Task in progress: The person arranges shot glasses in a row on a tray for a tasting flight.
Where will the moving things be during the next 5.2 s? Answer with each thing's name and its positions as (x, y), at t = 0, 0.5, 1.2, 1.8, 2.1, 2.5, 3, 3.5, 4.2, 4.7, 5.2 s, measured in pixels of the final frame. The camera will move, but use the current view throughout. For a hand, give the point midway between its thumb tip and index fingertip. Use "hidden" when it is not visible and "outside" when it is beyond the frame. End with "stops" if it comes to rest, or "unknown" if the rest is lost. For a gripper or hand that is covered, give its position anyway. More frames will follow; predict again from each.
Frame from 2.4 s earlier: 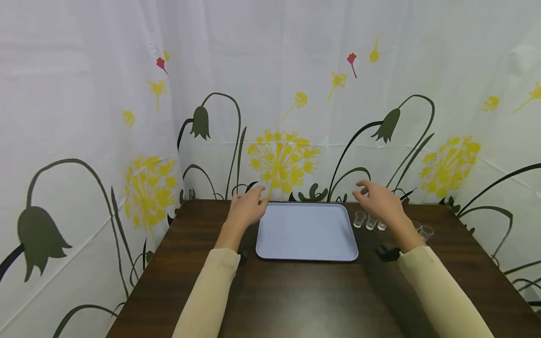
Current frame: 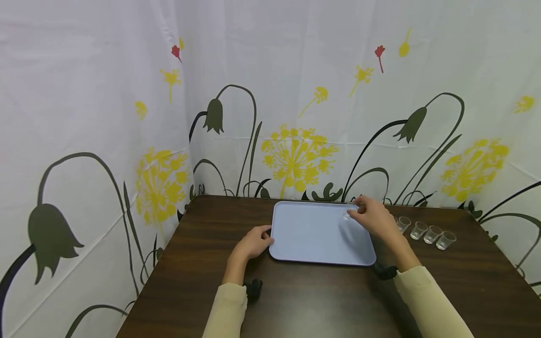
clear shot glass: (350, 213) (326, 216) (300, 220) (290, 223) stops
right hand: (339, 207) (314, 209) (288, 216) (280, 219) (278, 220) (283, 221) (313, 215) (352, 215) (379, 220) stops

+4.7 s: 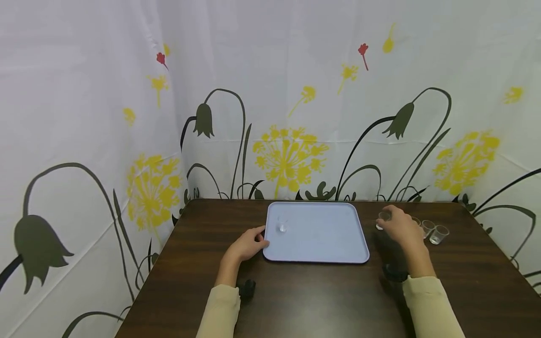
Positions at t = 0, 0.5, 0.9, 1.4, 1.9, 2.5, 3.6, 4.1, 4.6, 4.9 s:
clear shot glass: (383, 220) (383, 220) (377, 218) (354, 213) (326, 214) (303, 220) (294, 224) stops
right hand: (369, 215) (371, 215) (363, 213) (340, 208) (313, 209) (290, 216) (282, 219) (293, 215) (349, 207) (374, 210)

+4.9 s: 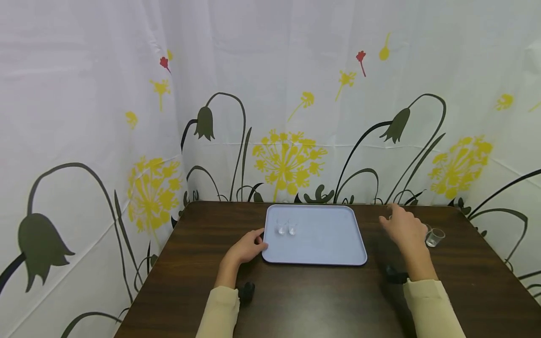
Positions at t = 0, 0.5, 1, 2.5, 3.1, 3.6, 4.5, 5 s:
clear shot glass: (392, 224) (391, 224) (392, 223) (325, 220) (311, 223) (304, 227) stops
right hand: (372, 213) (382, 219) (382, 219) (313, 215) (298, 220) (293, 222) (294, 223) (325, 226)

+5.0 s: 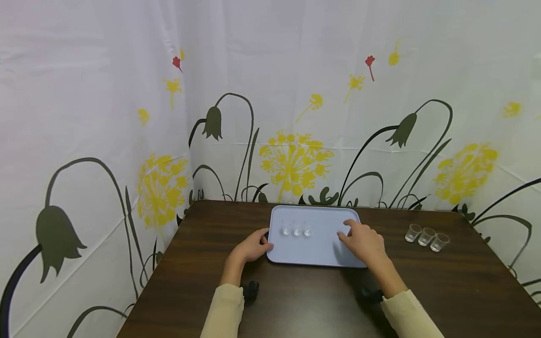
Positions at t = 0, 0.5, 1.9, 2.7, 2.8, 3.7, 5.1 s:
clear shot glass: (413, 233) hidden (413, 231) (411, 230) (411, 230) (381, 224) (326, 226)
right hand: (330, 228) (370, 219) (398, 224) (398, 225) (398, 225) (368, 221) (314, 221)

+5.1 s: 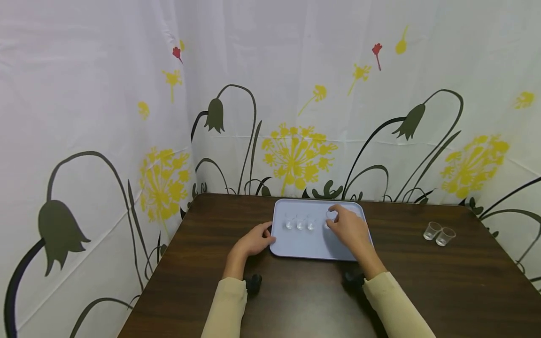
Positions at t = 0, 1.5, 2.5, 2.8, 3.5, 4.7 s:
right hand: (317, 215) (318, 220) (378, 216) (387, 218) (412, 221) (419, 225)

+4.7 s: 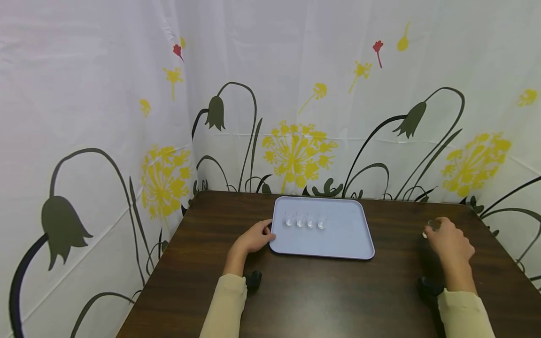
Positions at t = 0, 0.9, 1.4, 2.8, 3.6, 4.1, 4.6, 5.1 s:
clear shot glass: (431, 228) (417, 224) (401, 220) (342, 217) (334, 220) stops
right hand: (419, 223) (404, 220) (389, 217) (328, 214) (322, 216) (322, 216) (338, 218) (378, 212)

